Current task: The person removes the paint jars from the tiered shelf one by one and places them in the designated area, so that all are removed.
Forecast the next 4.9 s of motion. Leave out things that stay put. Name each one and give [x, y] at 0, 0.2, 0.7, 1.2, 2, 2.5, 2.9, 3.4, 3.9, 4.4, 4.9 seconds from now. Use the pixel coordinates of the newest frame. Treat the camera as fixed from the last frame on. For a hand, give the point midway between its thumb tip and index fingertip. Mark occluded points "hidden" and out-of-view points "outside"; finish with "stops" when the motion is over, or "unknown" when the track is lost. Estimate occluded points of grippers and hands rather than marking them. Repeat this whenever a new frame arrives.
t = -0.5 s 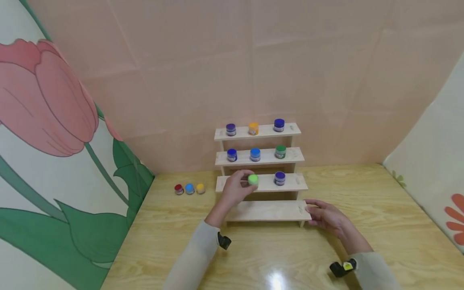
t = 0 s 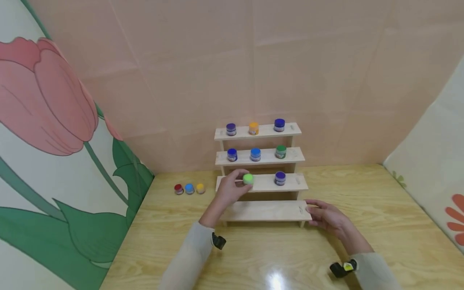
light green paint jar: [248, 180] [246, 179] [237, 182] [225, 183] [209, 187] [203, 191] [198, 194] [195, 196] [195, 200] stops
left hand: [259, 179] [257, 180] [248, 182] [236, 182] [220, 186] [213, 189] [209, 192] [206, 194] [205, 198] [206, 201] [206, 201]

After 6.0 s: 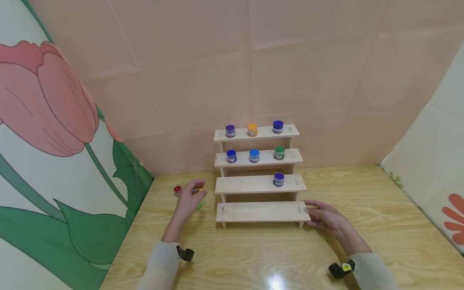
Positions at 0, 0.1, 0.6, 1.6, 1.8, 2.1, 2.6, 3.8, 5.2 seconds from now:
purple paint jar: [278, 179] [278, 179] [278, 179] [278, 179] [278, 179] [278, 179] [278, 179] [278, 178] [256, 182]
left hand: [214, 186] [218, 185] [232, 182] [265, 178] [269, 176] [275, 174] [285, 175] [291, 177] [267, 181]

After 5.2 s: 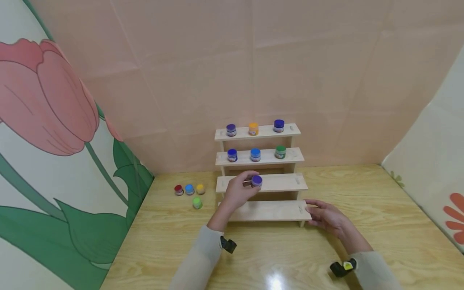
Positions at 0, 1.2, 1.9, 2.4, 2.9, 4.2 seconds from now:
purple paint jar: [257, 181] [232, 181] [213, 184] [199, 189] [192, 193] [183, 200]
left hand: [269, 180] [243, 180] [225, 184] [210, 189] [203, 192] [193, 199]

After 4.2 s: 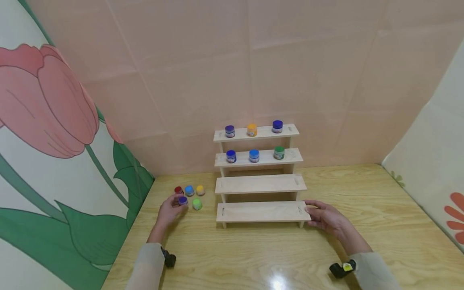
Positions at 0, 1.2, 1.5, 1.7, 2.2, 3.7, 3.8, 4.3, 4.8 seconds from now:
left hand: [193, 200] [195, 201] [194, 198] [194, 194] [208, 182] [237, 152] stops

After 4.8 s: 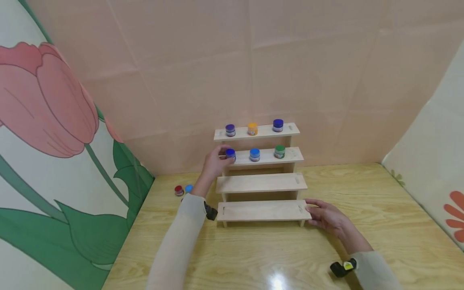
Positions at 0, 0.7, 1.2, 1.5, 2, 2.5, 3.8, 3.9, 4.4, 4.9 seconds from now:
dark blue paint jar: [230, 154] [221, 161] [211, 166] [204, 170] [193, 176] [183, 181] [171, 194] [171, 196] [172, 198] [173, 201]
left hand: [241, 152] [232, 159] [222, 165] [215, 169] [204, 174] [194, 180] [182, 193] [182, 194] [182, 196] [183, 200]

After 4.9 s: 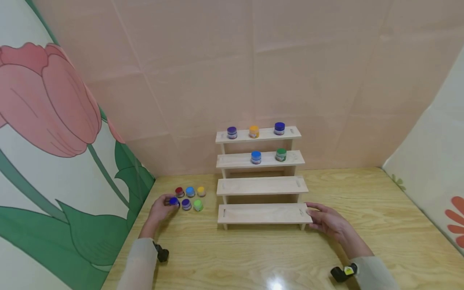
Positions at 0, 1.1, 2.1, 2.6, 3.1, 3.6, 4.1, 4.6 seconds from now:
left hand: [183, 201] [179, 194] [203, 169] [221, 162] [238, 157] [251, 153] [261, 153] [267, 154]

